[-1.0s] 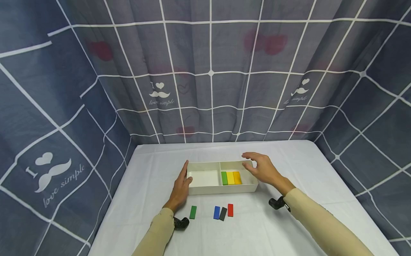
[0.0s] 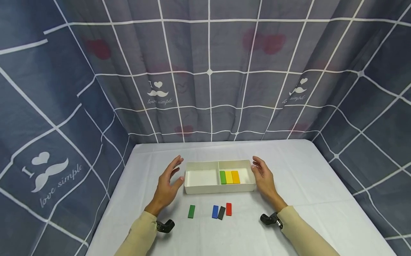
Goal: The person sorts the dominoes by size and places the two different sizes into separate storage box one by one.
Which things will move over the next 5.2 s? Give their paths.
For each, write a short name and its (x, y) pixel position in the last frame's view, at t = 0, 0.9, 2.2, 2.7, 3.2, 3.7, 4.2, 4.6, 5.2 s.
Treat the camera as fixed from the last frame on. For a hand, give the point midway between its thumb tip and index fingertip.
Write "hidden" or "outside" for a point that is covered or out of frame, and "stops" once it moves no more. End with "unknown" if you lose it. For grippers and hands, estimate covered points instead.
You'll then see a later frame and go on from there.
dark green domino: (191, 211) (191, 211) (191, 211) (192, 211) (193, 211) (193, 207) (193, 193) (196, 184) (205, 176)
left hand: (180, 168) (189, 196) (190, 211) (191, 212) (191, 211) (190, 207) (191, 195) (193, 185) (204, 177)

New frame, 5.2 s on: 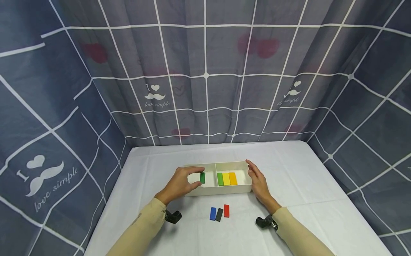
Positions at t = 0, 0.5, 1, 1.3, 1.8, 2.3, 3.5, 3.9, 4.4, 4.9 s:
dark green domino: (202, 178) (209, 177) (210, 177) (212, 178) stops
left hand: (201, 179) (208, 178) (210, 176) (212, 178) (213, 178) (214, 179) (214, 176) (212, 174) (213, 174) (216, 183)

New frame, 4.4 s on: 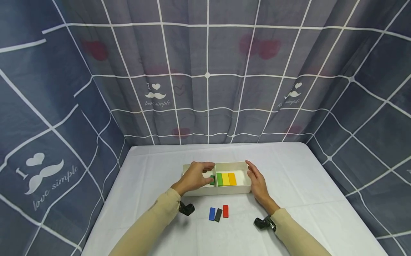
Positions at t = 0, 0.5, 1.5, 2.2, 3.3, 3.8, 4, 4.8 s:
left hand: (213, 174) (216, 183) (213, 203) (212, 214) (213, 216) (213, 216) (213, 216) (212, 209)

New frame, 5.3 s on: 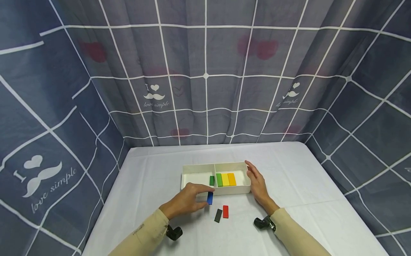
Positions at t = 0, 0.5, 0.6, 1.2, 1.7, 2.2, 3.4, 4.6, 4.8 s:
blue domino: (210, 198) (207, 187) (206, 185) (206, 178) stops
left hand: (210, 200) (207, 189) (206, 187) (206, 180) (207, 180) (208, 180) (209, 181) (210, 177) (211, 174)

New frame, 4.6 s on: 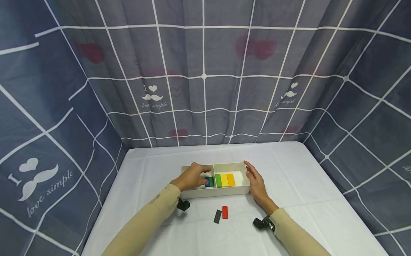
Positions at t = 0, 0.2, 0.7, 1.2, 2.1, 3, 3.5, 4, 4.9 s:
left hand: (209, 177) (210, 175) (213, 178) (217, 183) (217, 199) (218, 214) (219, 220) stops

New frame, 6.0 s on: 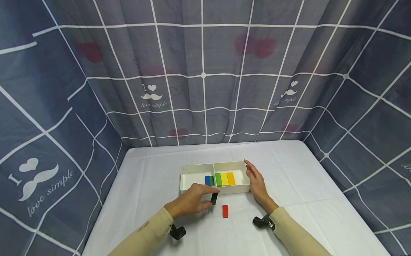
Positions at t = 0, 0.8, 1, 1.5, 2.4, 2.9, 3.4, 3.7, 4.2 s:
black domino: (214, 199) (207, 185) (205, 183) stops
left hand: (215, 201) (207, 187) (206, 185) (204, 180) stops

